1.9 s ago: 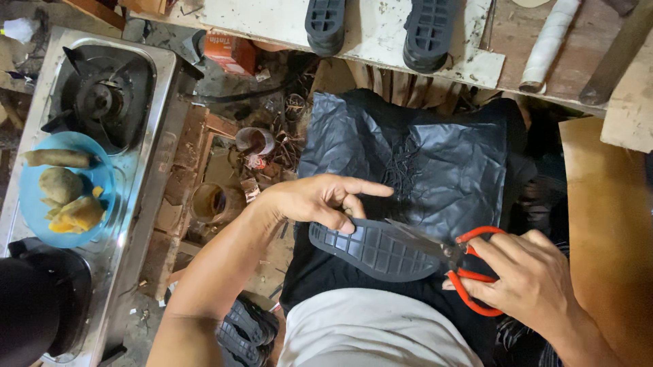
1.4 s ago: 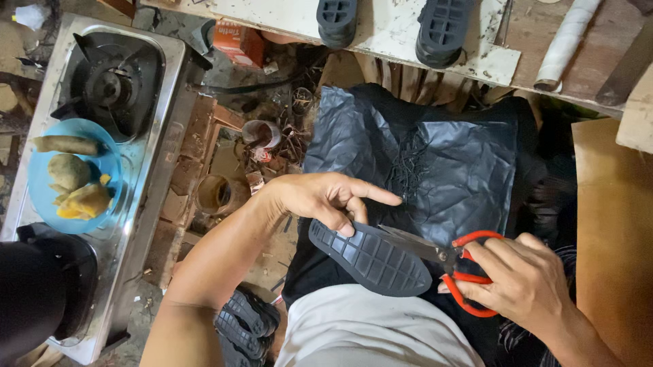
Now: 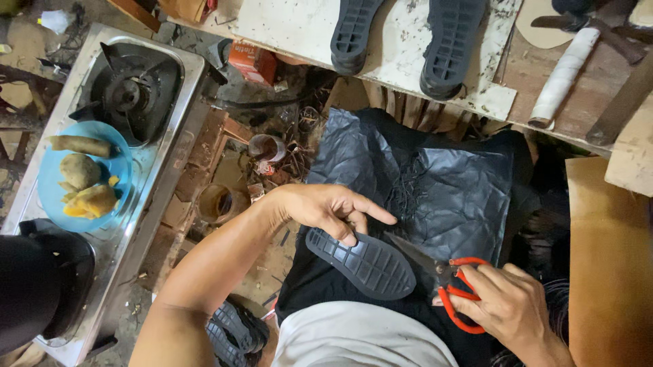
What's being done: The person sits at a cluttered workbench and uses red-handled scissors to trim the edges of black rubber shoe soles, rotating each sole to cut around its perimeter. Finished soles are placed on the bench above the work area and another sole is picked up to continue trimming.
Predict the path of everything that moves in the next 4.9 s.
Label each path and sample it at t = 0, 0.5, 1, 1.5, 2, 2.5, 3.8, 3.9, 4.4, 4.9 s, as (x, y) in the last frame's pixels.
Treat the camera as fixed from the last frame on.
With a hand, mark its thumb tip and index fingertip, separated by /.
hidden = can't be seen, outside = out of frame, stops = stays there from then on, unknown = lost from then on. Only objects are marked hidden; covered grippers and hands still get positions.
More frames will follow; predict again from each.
red-handled scissors: (445, 272) (434, 256) (429, 254) (428, 253) (430, 255) (425, 269) (416, 283) (416, 284) (417, 294) (426, 292)
black rubber shoe sole: (361, 262) (360, 8) outside (354, 25) stops
black rubber shoe sole: (451, 39) (451, 39) (451, 39) outside (410, 144) (379, 170) (374, 187) (380, 194) (384, 200) (398, 220)
left hand: (348, 248)/(394, 222) outside (373, 40)/(365, 3) (477, 75)/(454, 42) (401, 174)/(420, 171) (354, 199)/(363, 171) (365, 212)/(368, 189) (373, 217)/(377, 195) (384, 219)/(384, 190) (396, 240)/(401, 219)
right hand: (444, 301)/(463, 274) (426, 273)/(441, 259) (418, 275)/(432, 261) (421, 273)/(439, 254) (421, 271)/(441, 257) (413, 295)/(425, 281) (404, 309)/(414, 294) (405, 306)/(418, 293) (402, 305)/(410, 292) (413, 295)/(415, 278)

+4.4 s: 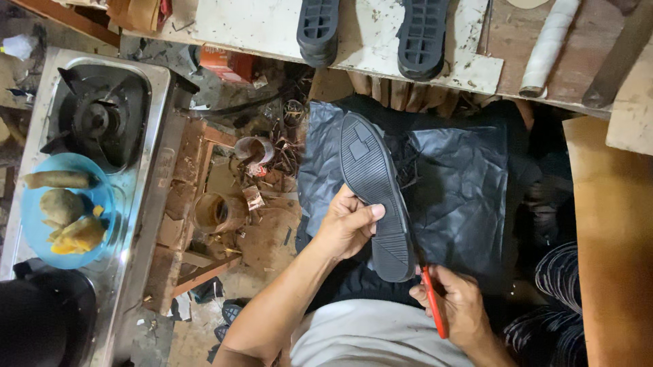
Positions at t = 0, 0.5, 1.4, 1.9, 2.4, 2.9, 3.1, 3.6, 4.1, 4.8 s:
red-handled scissors: (425, 277) (435, 275) (424, 253) (414, 255) (418, 253) (420, 257) (418, 258) (423, 252) stops
black rubber shoe sole: (377, 196) (397, 212) (376, 208) (377, 218) (375, 222) (374, 218) (377, 220) (369, 221) (368, 223) (368, 229)
left hand: (382, 209)/(379, 180) (397, 229)/(400, 206) (367, 205)/(363, 181) (372, 222)/(369, 196) (367, 228)/(368, 197) (362, 220)/(368, 200) (363, 219)/(369, 200) (358, 221)/(366, 204) (355, 220)/(365, 206) (358, 226)/(368, 215)
right hand: (412, 290)/(419, 276) (422, 279)/(422, 262) (407, 275)/(428, 250) (394, 278)/(422, 252) (398, 284)/(428, 253) (399, 287)/(428, 252) (396, 285)/(425, 254) (402, 282)/(433, 245) (408, 287)/(433, 254) (404, 288)/(434, 247)

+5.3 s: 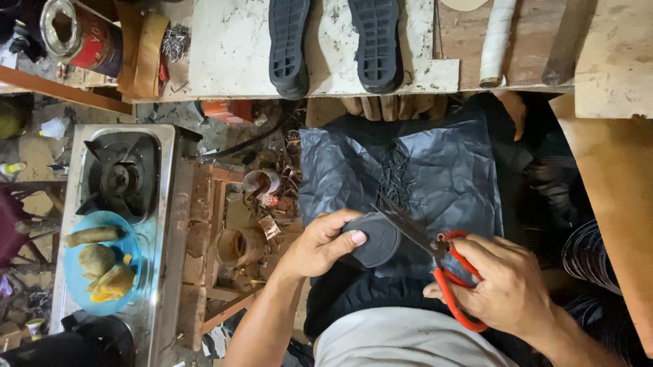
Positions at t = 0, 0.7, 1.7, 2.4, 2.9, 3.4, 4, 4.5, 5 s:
red-handled scissors: (439, 251) (446, 274) (456, 280) (453, 273) (457, 285) (420, 253) (423, 253) (424, 268) (421, 267)
black rubber shoe sole: (372, 240) (366, 255) (366, 262) (360, 246) (360, 254) (390, 254) (343, 219) stops
left hand: (360, 237)/(370, 227) (355, 255)/(363, 246) (350, 264)/(358, 251) (346, 249)/(351, 240) (346, 256)/(353, 244) (376, 255)/(385, 232) (339, 233)/(340, 211) (337, 230)/(333, 207) (342, 238)/(339, 214)
right hand: (425, 291)/(445, 246) (444, 319)/(455, 269) (461, 322)/(466, 273) (454, 316)/(460, 264) (468, 327)/(478, 291) (410, 277)/(423, 263) (416, 282)/(429, 260) (417, 305)/(432, 263) (416, 303)/(433, 259)

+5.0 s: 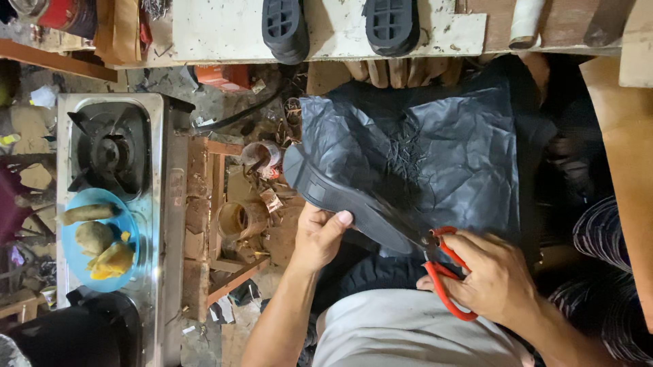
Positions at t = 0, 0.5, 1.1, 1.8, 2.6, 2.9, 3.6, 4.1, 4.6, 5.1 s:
red-handled scissors: (428, 247) (432, 253) (433, 252) (438, 255) (433, 250) (426, 242) (425, 231) (451, 255) (460, 252) (450, 248)
black rubber shoe sole: (347, 201) (352, 205) (349, 203) (352, 208) (375, 206) (363, 199) (380, 208) (372, 222) (370, 222) (380, 229)
left hand: (346, 216)/(343, 191) (350, 218)/(350, 196) (349, 216)/(350, 197) (357, 226)/(360, 204) (379, 243)/(387, 219) (334, 184)/(347, 166) (370, 215)/(379, 187) (365, 232)/(379, 192) (361, 235)/(378, 194) (374, 244)/(393, 205)
right hand: (421, 283)/(442, 239) (423, 289)/(441, 249) (426, 287)/(442, 251) (432, 290)/(447, 255) (422, 273)/(437, 255) (418, 264)/(434, 248) (405, 265)/(431, 224) (439, 295)/(462, 252) (454, 294)/(472, 257) (444, 291)/(457, 240)

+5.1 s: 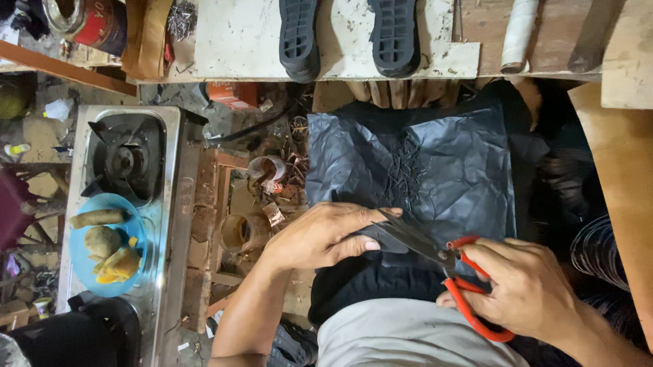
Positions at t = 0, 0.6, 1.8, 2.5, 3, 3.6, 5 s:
red-handled scissors: (449, 260) (476, 246) (442, 228) (453, 228) (438, 231) (437, 229) (449, 253)
black rubber shoe sole: (382, 236) (359, 219) (379, 234) (373, 232) (253, 27) outside (297, 11)
black rubber shoe sole: (395, 31) (395, 31) (395, 31) (395, 31) (395, 31) (395, 31) (359, 169)
left hand: (376, 251)/(395, 214) (358, 271)/(365, 188) (350, 205)/(399, 213) (354, 208)/(383, 183) (259, 58)/(200, 52) (310, 47)/(294, 39) (369, 192)/(368, 175)
right hand: (444, 303)/(456, 252) (463, 284)/(484, 253) (434, 254)/(460, 229) (446, 255)/(469, 234) (433, 254)/(456, 242) (430, 246)/(452, 228) (442, 281)/(454, 265)

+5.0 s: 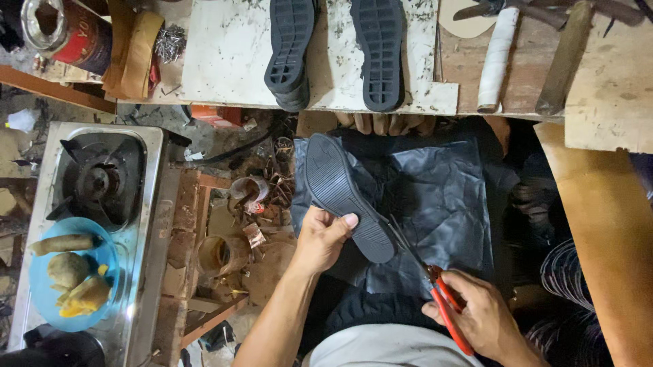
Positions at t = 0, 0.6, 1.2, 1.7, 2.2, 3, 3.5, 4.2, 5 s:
red-handled scissors: (432, 277) (422, 284) (418, 295) (430, 308) (451, 331) (426, 267) (416, 271) (418, 270) (436, 278)
black rubber shoe sole: (347, 198) (359, 212) (355, 220) (372, 229) (385, 234) (372, 224) (376, 238) (373, 237) (374, 252)
left hand: (355, 217)/(353, 201) (365, 239)/(364, 212) (357, 241)/(353, 215) (375, 247)/(373, 221) (390, 251)/(391, 222) (361, 232)/(360, 208) (360, 247)/(363, 219) (354, 238)/(360, 216) (357, 248)/(365, 235)
right hand: (425, 306)/(436, 290) (413, 313)/(425, 294) (413, 321)/(421, 308) (418, 325)/(423, 311) (434, 323)/(425, 310) (410, 294)/(433, 256) (398, 304)/(424, 269) (402, 305)/(434, 283) (419, 317)/(449, 287)

